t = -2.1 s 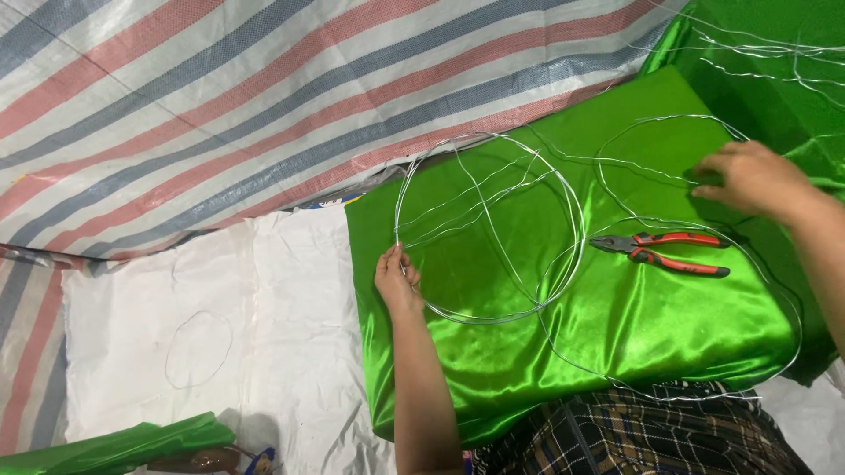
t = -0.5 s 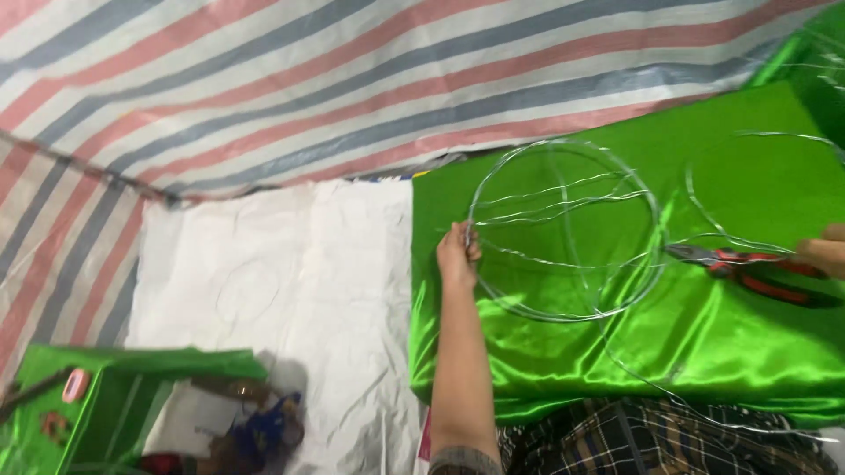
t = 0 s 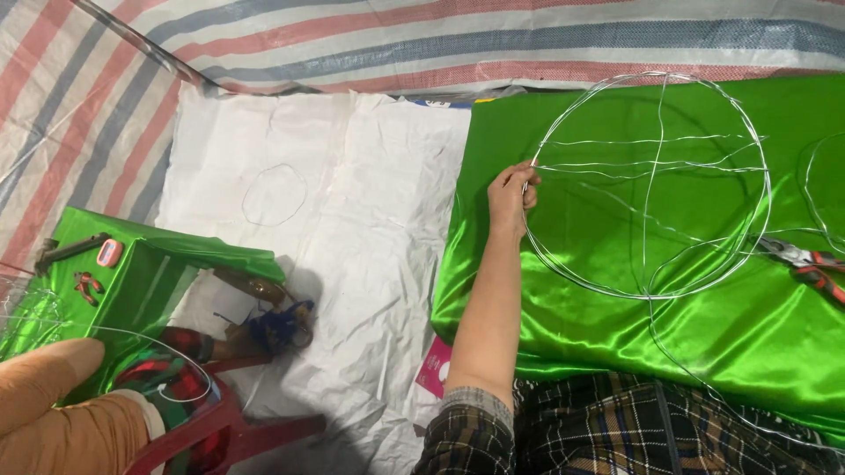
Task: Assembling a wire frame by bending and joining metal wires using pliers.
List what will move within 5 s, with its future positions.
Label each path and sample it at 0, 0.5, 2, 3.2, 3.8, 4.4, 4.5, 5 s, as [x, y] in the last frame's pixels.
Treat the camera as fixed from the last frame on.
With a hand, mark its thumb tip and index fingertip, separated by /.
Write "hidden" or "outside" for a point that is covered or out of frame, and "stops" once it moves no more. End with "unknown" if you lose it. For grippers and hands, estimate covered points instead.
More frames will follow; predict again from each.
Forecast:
round wire frame with cross wires: [647, 185] [647, 191] [664, 176] [635, 173] [635, 182] [651, 175] stops
left hand: [529, 171]/[532, 164] [534, 185]/[538, 158] [535, 171]/[548, 155] [517, 166]/[529, 159] [519, 173]/[530, 166] [528, 166]/[540, 158] stops

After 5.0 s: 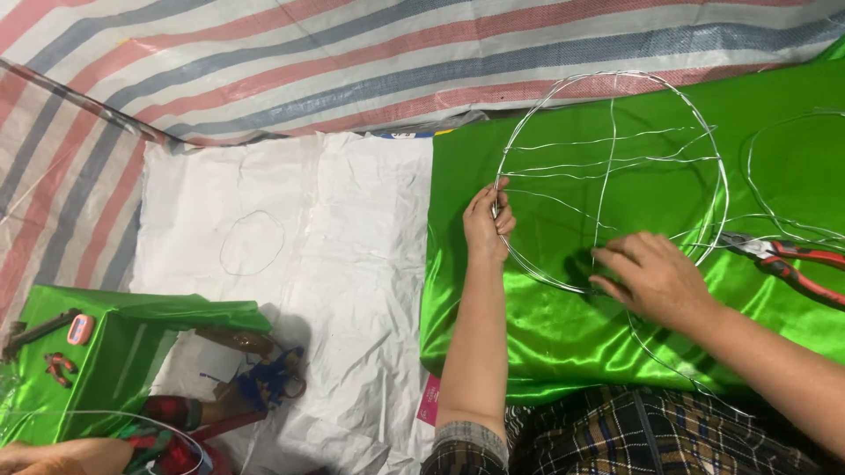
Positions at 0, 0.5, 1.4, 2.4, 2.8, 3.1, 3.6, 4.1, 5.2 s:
round wire frame with cross wires: [611, 183] [625, 179] [614, 207] [621, 210] [619, 208] [624, 209] [623, 207] [624, 209] [634, 219]
red and black pliers: [790, 263] [790, 263] [790, 263] [756, 332] [743, 359] [629, 284] [568, 241] [654, 230] [661, 266]
left hand: [496, 191]/[505, 181] [504, 193]/[506, 180] [501, 197]/[505, 187] [507, 196]/[509, 187] [507, 195]/[506, 187] [510, 199]/[509, 187] [502, 199]/[505, 190] [508, 202]/[513, 191] [517, 205]/[513, 201]
right hand: [595, 278]/[598, 252] [606, 223]/[587, 200] [672, 249]/[670, 236] unknown

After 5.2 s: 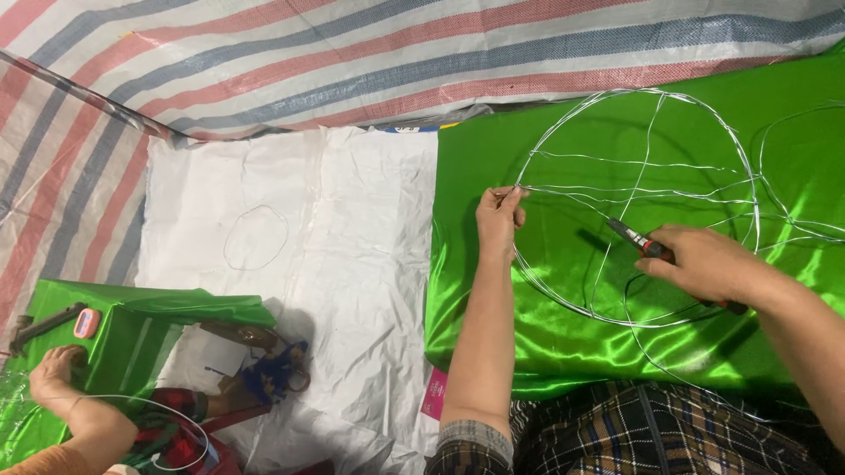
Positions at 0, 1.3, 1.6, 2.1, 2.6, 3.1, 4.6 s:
round wire frame with cross wires: [636, 207] [631, 220] [638, 221] [644, 211] [608, 174] [607, 205] [480, 210]
red and black pliers: [663, 255] [658, 259] [654, 267] [679, 243] [670, 295] [667, 316] [733, 322]
left hand: [517, 193]/[514, 190] [519, 196]/[519, 187] [524, 193]/[536, 188] [527, 197]/[536, 186] [514, 221]/[522, 207] [511, 246]/[542, 261] [510, 313]/[508, 303]
right hand: [636, 265]/[646, 254] [642, 272]/[651, 264] [639, 281]/[650, 271] [666, 260]/[666, 256] [659, 307]/[637, 298] [659, 322]/[643, 309] [731, 350]/[697, 325]

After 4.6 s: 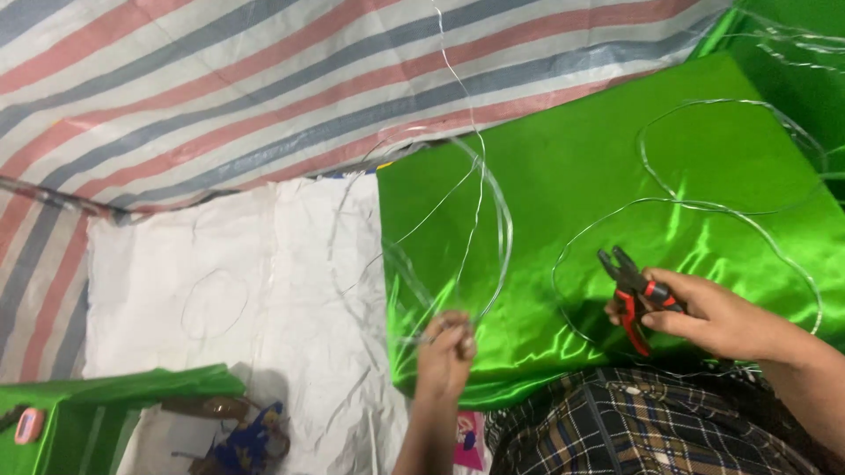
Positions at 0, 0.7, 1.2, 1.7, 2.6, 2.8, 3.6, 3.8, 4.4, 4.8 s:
round wire frame with cross wires: [422, 237] [493, 214] [494, 216] [501, 220] stops
red and black pliers: [639, 294] [605, 307] [599, 307] [594, 315] [604, 322] [605, 321] [608, 320] [603, 316] [608, 317] [611, 298]
left hand: [464, 328]/[461, 318] [530, 284]/[535, 279] [534, 286]/[536, 282] [547, 290]/[547, 284] [545, 295]/[545, 290] [544, 293]/[544, 289] [520, 297]/[520, 294] [549, 266]/[521, 234] [547, 271]/[540, 249] [551, 270]/[538, 253]
right hand: [646, 320]/[618, 304] [626, 329]/[620, 310] [620, 328]/[611, 306] [613, 335]/[608, 315] [610, 346]/[609, 330] [612, 346]/[615, 335] [615, 339]/[615, 327] [608, 336]/[614, 325] [622, 334]/[626, 322] [621, 317]/[628, 301]

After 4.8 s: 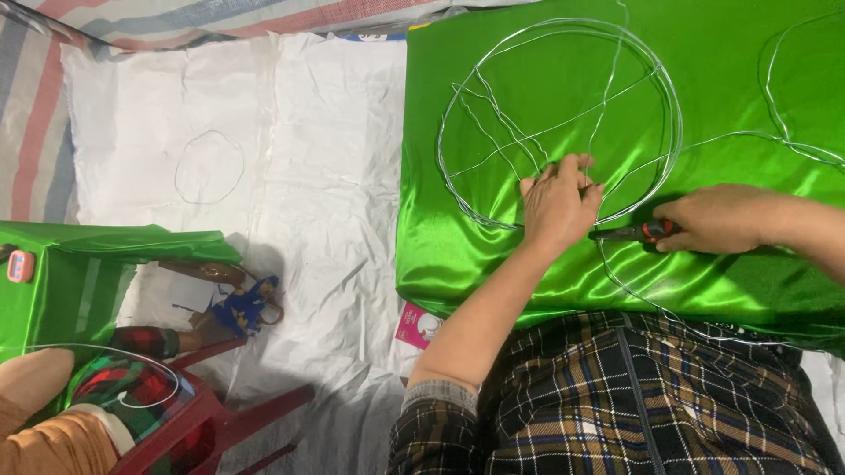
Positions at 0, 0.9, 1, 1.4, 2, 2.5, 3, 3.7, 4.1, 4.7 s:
red and black pliers: [655, 231] [657, 219] [654, 216] [662, 211] [656, 219] [665, 202] [656, 214] [647, 219] [646, 220] [674, 210]
left hand: [601, 188]/[590, 165] [590, 178]/[588, 171] stops
right hand: [659, 253]/[673, 237] [651, 234]/[668, 236] [649, 230]/[665, 228] [644, 217]/[663, 227] [669, 267]/[644, 190] [707, 210]/[668, 167] [671, 230]/[636, 190] [667, 235]/[641, 198] [659, 232]/[665, 223] [690, 216]/[661, 178]

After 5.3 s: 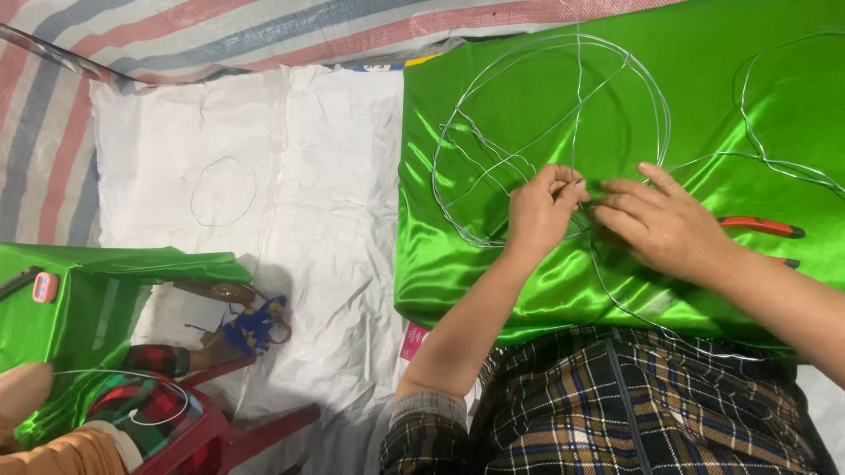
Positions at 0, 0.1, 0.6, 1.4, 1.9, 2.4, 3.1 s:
left hand: [581, 184]/[580, 184] [581, 180]/[578, 181] [575, 173]/[575, 176] [572, 182]/[573, 184] [568, 199]/[565, 199] [569, 222]/[567, 215] [522, 249]/[533, 247]
right hand: [609, 234]/[597, 211] [600, 215]/[593, 210] [599, 215]/[594, 215] [597, 218]/[599, 223] [587, 248]/[595, 243] [563, 150]/[565, 151] [570, 154]/[571, 155]

